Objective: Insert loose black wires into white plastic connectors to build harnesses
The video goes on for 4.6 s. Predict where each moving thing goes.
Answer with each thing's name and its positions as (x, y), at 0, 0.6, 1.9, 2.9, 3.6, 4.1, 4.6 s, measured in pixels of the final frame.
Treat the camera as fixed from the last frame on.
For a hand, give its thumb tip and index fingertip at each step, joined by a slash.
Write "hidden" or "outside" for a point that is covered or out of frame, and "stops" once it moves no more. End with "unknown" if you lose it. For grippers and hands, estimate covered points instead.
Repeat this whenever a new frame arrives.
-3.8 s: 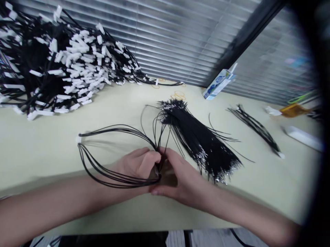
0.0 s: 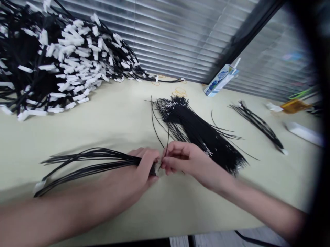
right hand: (165, 159)/(167, 160) (164, 162)/(164, 164) (162, 162)/(165, 165) (161, 166)/(167, 170) (160, 164)/(163, 164) (159, 166)/(161, 166) (159, 160)/(162, 163)

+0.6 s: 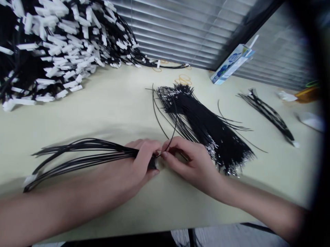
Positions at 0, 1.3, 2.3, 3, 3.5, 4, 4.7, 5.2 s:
black wire harness with white connectors: (95, 152) (96, 149) (97, 149) (97, 148) (97, 148) (97, 146) (94, 148) (95, 136)
thin black wire: (176, 120) (175, 122) (169, 123) (168, 122) (169, 123) (172, 121) (161, 123) (166, 123)
left hand: (152, 166)/(160, 155) (156, 166)/(157, 151) (159, 167)/(160, 152) (159, 169)/(159, 152) (157, 171)/(159, 154) (156, 168)/(158, 151) (155, 168)/(152, 164) (145, 161)/(153, 151)
right hand: (164, 156)/(165, 157) (163, 155)/(166, 158) (161, 159)/(168, 163) (160, 157)/(164, 157) (159, 159)/(162, 159) (159, 153)/(163, 156) (160, 165)/(163, 169) (162, 166)/(165, 171)

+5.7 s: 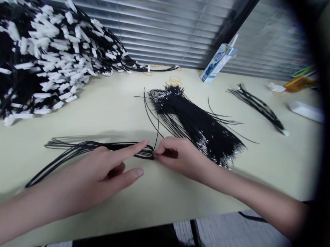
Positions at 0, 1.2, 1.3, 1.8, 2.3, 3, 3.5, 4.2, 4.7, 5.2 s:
black wire harness with white connectors: (92, 146) (95, 145) stops
thin black wire: (151, 121) (151, 121) (156, 126) (148, 122) (162, 123) (160, 122) (170, 118) (170, 118) (169, 118) (158, 119)
left hand: (136, 169)/(145, 144) (148, 160)/(146, 156) (147, 159)/(148, 156) (149, 159)/(151, 158) (148, 159)/(152, 156) stops
right hand: (159, 156)/(160, 161) (180, 149)/(186, 151) (182, 154)/(190, 156) (179, 145)/(178, 147) (159, 154)/(162, 153) (159, 151)/(158, 154) (159, 150)/(161, 154) (159, 152)/(162, 156) (160, 155)/(163, 159) (157, 156)/(160, 158)

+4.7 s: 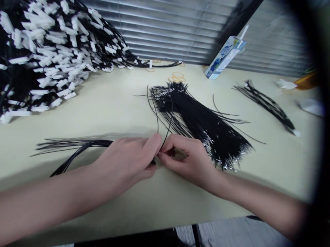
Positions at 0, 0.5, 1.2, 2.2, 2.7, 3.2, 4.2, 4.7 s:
thin black wire: (172, 117) (159, 117) hidden hidden hidden hidden hidden hidden
thin black wire: hidden hidden (173, 124) (165, 123) (165, 119) (179, 120) (174, 120) (169, 118)
left hand: (150, 161)/(151, 156) (150, 160)/(151, 156) (152, 160)/(155, 151) (150, 159)/(154, 151) (151, 162)/(155, 149) (150, 160)/(154, 149) (149, 159)/(159, 149) (151, 159)/(158, 145)
right hand: (161, 155)/(165, 160) (158, 157)/(161, 159) (198, 147)/(204, 151) (162, 156)/(164, 152) (161, 150)/(159, 150) (159, 153)/(161, 154) (189, 136)/(192, 138) (197, 141)/(199, 145)

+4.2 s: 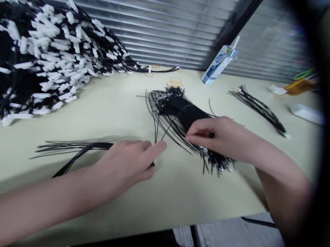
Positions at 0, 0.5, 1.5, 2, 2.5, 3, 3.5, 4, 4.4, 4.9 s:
thin black wire: hidden (173, 126) (168, 121) (167, 121) (167, 123) (167, 121) (166, 122) hidden hidden hidden
right hand: (187, 139)/(189, 141) (194, 144)/(196, 148) (159, 155)/(162, 157) (161, 156)/(163, 158) (157, 157)/(162, 161) (192, 153)/(194, 153) (199, 149)/(204, 155) (163, 150)/(165, 151) (163, 154)/(164, 153) (159, 161)/(160, 161)

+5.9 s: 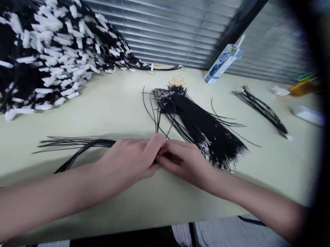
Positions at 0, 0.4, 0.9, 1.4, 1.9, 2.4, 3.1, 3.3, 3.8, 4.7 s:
thin black wire: (151, 118) (151, 118) (149, 121) (166, 125) (167, 121) (164, 120) (160, 122) (161, 123) hidden hidden
thin black wire: hidden hidden hidden hidden hidden hidden hidden hidden (172, 123) (165, 127)
left hand: (151, 160)/(157, 150) (151, 157)/(158, 149) (152, 158)/(157, 149) (153, 159)/(166, 133) (151, 159)/(166, 135) (151, 160)/(165, 135) (150, 160)/(165, 141) (151, 158)/(163, 145) (153, 156)/(159, 144) (152, 158)/(158, 146)
right hand: (159, 157)/(160, 160) (176, 138)/(176, 136) (179, 143)/(180, 147) (163, 160)/(166, 156) (159, 154)/(164, 155) (160, 154)/(161, 155) (160, 158)/(159, 161) (160, 155)/(162, 158) (191, 146)/(197, 150) (162, 159)/(165, 156)

